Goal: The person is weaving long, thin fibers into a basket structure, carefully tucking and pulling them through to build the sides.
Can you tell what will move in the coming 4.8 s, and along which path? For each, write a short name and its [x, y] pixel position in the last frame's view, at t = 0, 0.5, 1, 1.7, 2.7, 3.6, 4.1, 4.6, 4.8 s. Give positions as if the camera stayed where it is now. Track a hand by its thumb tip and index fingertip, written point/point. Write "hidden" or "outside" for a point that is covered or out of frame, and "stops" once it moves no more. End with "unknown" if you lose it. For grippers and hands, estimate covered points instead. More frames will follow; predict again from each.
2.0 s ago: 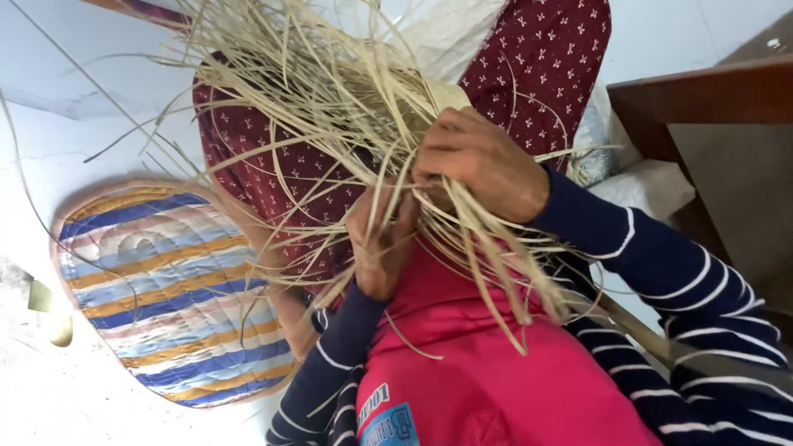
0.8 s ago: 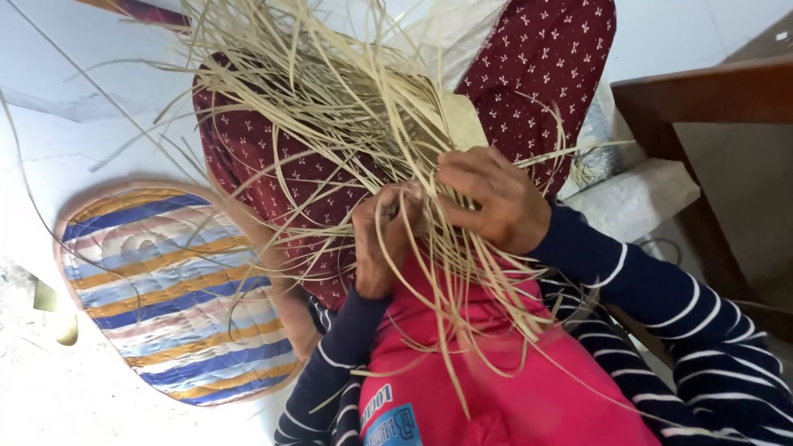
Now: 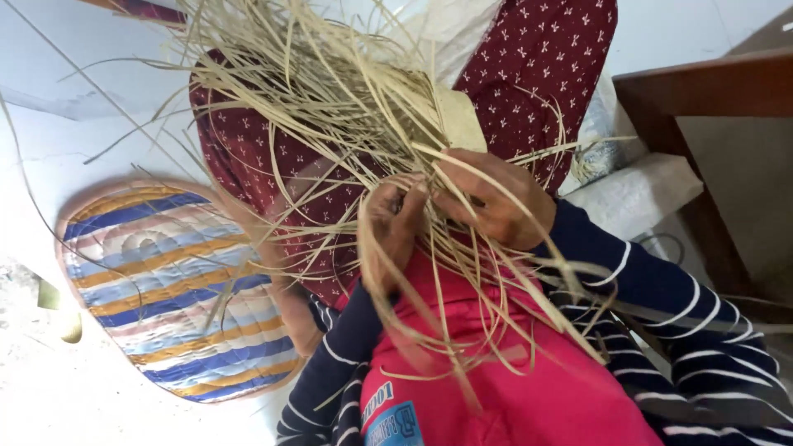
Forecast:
left hand: [420, 187]/[426, 195] [398, 207]/[431, 189] [430, 189]/[435, 197] [424, 192]/[431, 194] [434, 187]/[421, 219] [445, 191]/[440, 184] [440, 180]/[411, 213] [430, 198]/[435, 180] [446, 199]/[435, 201]
right hand: [431, 190]/[432, 184] [435, 188]/[431, 139] [438, 189]/[432, 171] [449, 197]/[434, 147] [453, 191]/[451, 184] [431, 180]/[440, 172] [455, 193]/[451, 187] [447, 158]/[449, 155] [437, 142]/[442, 149]

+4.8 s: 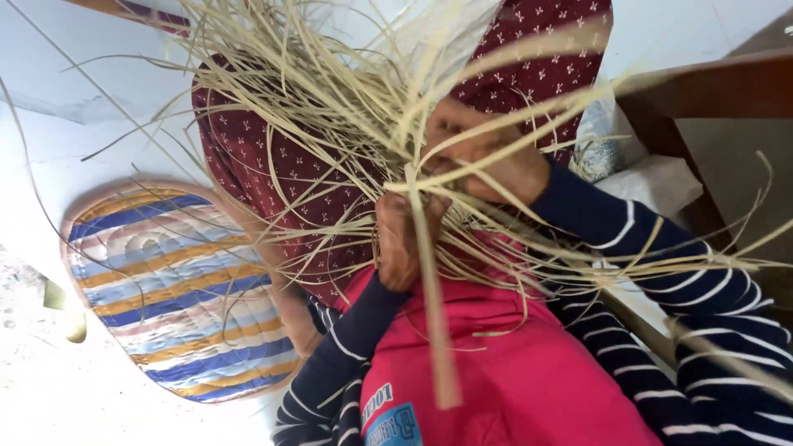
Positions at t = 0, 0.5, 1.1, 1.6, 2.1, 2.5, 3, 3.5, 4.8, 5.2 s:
left hand: [443, 199]/[432, 201] [442, 177]/[435, 200] [432, 173]/[426, 175] [420, 181]/[420, 188] [415, 163]/[417, 167] [417, 152]/[415, 147] [374, 172]/[368, 165] [426, 158]/[405, 157] [434, 170]/[432, 177] [435, 167]/[429, 186]
right hand: [432, 142]/[436, 149] [461, 215]/[456, 200] [445, 175]/[442, 164] [459, 184]/[446, 188] [491, 265]/[473, 279] [440, 238]/[452, 244] [437, 235]/[454, 247] [461, 163]/[451, 169] [450, 155]/[427, 149] [452, 141]/[437, 131]

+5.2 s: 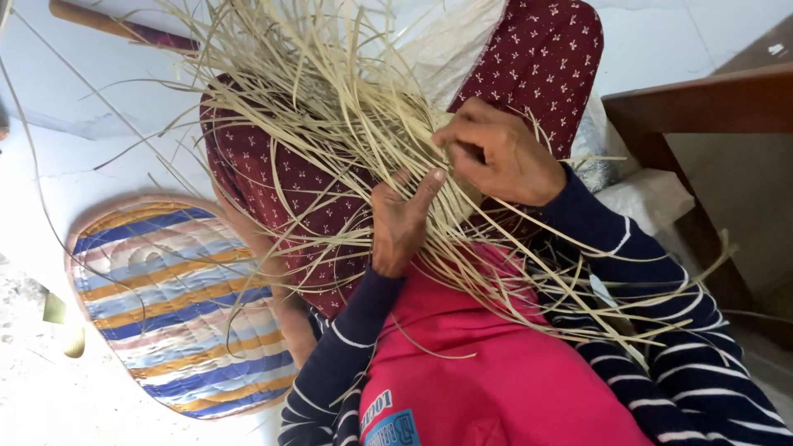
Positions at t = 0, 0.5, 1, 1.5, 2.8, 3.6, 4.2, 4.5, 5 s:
partly woven straw basket with long loose fibers: [418, 156] [420, 159] [426, 160] [423, 158] [434, 156] [431, 164] [424, 164] [420, 167] [415, 165]
left hand: [438, 179]/[432, 197] [443, 173]/[429, 184] [445, 181]/[438, 198] [453, 175]/[421, 183] [444, 175]/[432, 186] [457, 181]/[430, 188] [413, 228]/[411, 225] [413, 233]/[411, 238] [419, 222]/[420, 237]
right hand: [456, 154]/[442, 144] [522, 169]/[517, 199] [518, 129]/[501, 121] [487, 194]/[471, 202] [409, 260]/[409, 240] [398, 285]/[403, 284] [406, 297]/[402, 293] [495, 204]/[453, 168] [437, 201]/[448, 210]

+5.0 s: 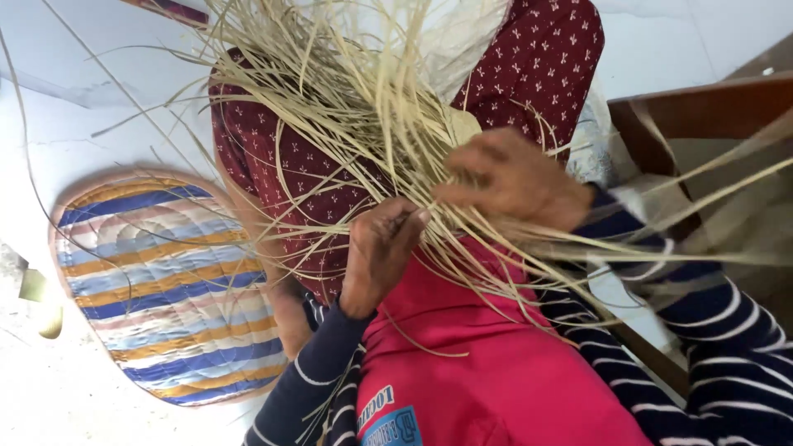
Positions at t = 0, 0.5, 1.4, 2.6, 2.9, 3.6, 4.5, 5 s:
left hand: [423, 213]/[424, 228] [422, 218]/[432, 220] [425, 215]/[428, 217] [430, 209]/[429, 216] [438, 214]/[428, 224] [435, 205]/[431, 193] [439, 202]/[436, 196] [435, 205]/[438, 203]
right hand: [443, 192]/[453, 202] [433, 214]/[422, 212] [425, 213]/[426, 203] [434, 211]/[433, 213] [422, 196]/[426, 186] [436, 187]/[431, 186] [443, 201]/[440, 196] [454, 197]/[443, 185]

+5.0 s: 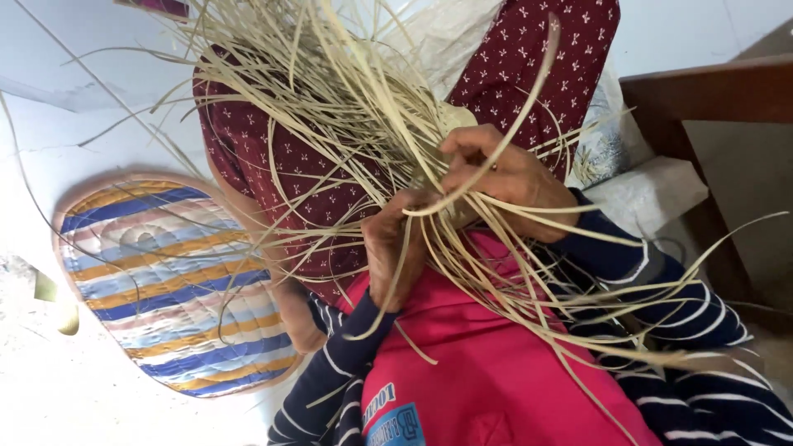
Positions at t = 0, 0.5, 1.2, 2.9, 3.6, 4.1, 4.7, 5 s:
left hand: [433, 204]/[436, 201] [438, 197]/[436, 187] [438, 195]/[442, 197] [462, 188]/[456, 191] [450, 186]/[453, 185] [444, 182]/[443, 190] [358, 132]/[367, 142] [279, 128]/[287, 141]
right hand: [451, 195]/[441, 184] [435, 191]/[431, 185] [451, 204]/[444, 195] [452, 168]/[442, 164] [444, 185]/[436, 172] [456, 179]/[459, 174] [476, 297]/[466, 285] [479, 300]/[478, 279]

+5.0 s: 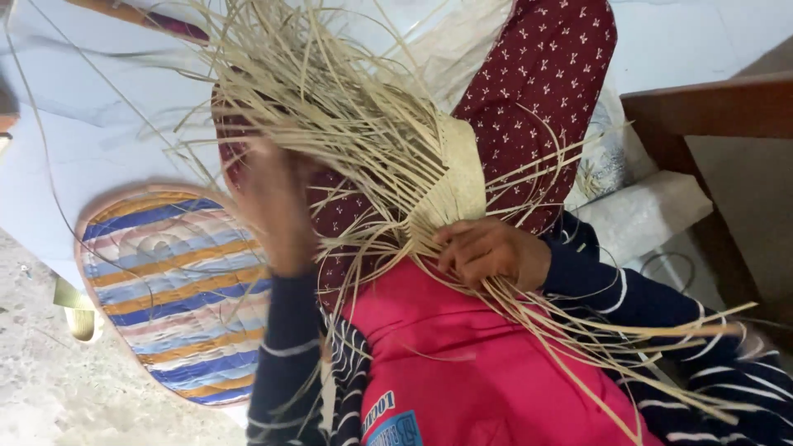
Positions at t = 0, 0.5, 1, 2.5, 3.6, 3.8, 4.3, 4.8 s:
partly woven straw basket with long loose fibers: [428, 164] [420, 127] [432, 140] [430, 136] [454, 133] [456, 133] [444, 131] [438, 130]
left hand: [287, 138]/[295, 150] [433, 150]/[412, 137] [454, 167]/[430, 191] [459, 164]/[434, 179] [466, 168]/[440, 145] [465, 145]/[454, 165] [398, 198]/[390, 184] [453, 152]/[445, 156]
right hand: [482, 305]/[482, 284] [479, 260]/[456, 259] [505, 172]/[489, 161] [481, 163]/[445, 155] [434, 240]/[439, 239] [427, 299]/[412, 271] [441, 196]/[477, 159] [442, 186]/[466, 123]

